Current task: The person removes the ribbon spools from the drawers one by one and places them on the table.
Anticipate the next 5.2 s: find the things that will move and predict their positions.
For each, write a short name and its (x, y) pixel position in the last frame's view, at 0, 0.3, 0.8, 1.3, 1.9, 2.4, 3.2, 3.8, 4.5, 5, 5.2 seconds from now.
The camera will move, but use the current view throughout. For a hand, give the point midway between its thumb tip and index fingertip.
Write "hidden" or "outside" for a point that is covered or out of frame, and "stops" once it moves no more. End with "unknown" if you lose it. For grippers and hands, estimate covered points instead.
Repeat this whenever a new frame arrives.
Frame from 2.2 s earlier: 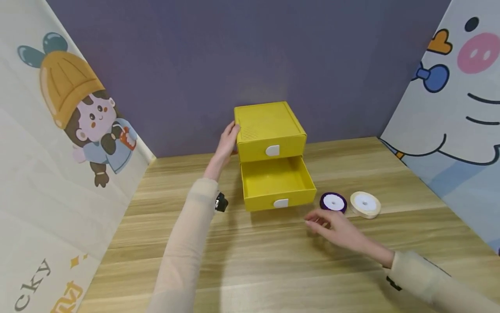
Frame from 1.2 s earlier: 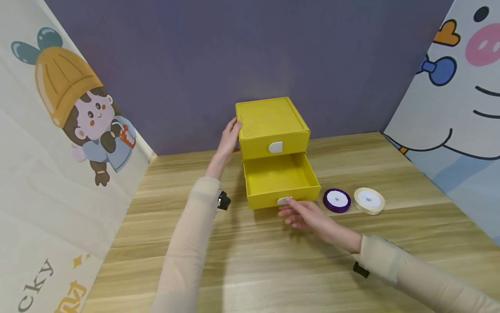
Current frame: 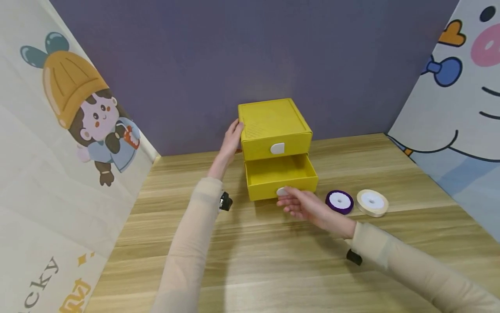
yellow middle drawer with white tab: (281, 183) (280, 179) (278, 174) (275, 168) stops
yellow bottom drawer with white tab: hidden hidden hidden (273, 183) (273, 183) (273, 183) (275, 181) (276, 183) (279, 194) (280, 202) (281, 204)
right hand: (283, 194) (282, 189) (279, 178) (277, 170) (276, 168) (281, 185) (279, 183) (279, 188) (283, 204) (283, 215) (285, 218)

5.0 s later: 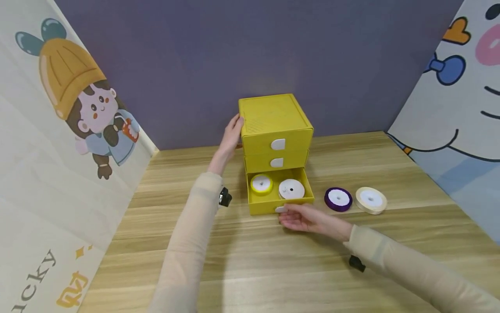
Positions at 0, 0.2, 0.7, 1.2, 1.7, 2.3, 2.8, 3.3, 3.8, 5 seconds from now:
yellow ribbon spool: (262, 184) (262, 184) (262, 184) (262, 184) (262, 184) (261, 191) (261, 192) (267, 188) (302, 182) (347, 228)
right hand: (283, 212) (284, 214) (287, 220) (285, 225) (262, 194) (266, 192) (266, 194) (270, 190) (304, 185) (349, 233)

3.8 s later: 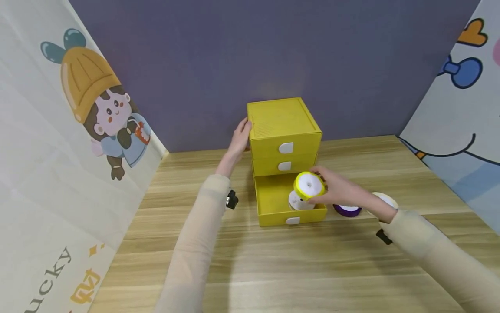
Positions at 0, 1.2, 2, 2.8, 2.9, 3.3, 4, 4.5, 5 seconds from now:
yellow ribbon spool: (309, 185) (355, 233) stops
right hand: (311, 189) (358, 238) (356, 239) (354, 235) (354, 235) (358, 236) (313, 199) (301, 198) (301, 198)

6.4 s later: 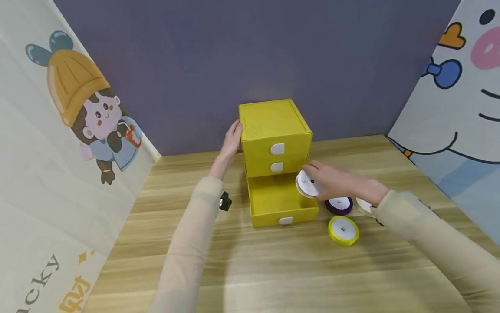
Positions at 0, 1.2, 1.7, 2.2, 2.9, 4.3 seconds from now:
white ribbon spool: (310, 183) (381, 235) stops
right hand: (312, 184) (382, 237) (380, 236) (380, 237) (380, 237) (302, 238)

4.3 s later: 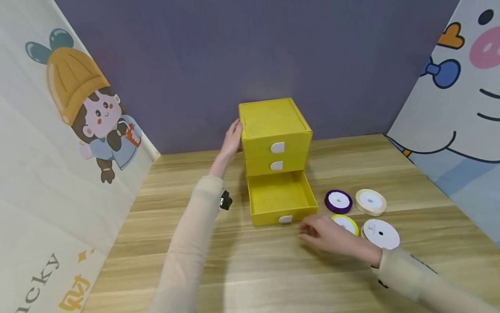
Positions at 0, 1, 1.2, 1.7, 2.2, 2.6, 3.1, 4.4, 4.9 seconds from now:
yellow bottom drawer with white tab: (283, 206) (283, 206) (283, 206) (282, 203) (281, 201) (281, 199) (280, 197) (278, 189) (278, 188)
right hand: (302, 237) (291, 222) (291, 221) (289, 217) (288, 212) (288, 210) (287, 208) (284, 198) (284, 195)

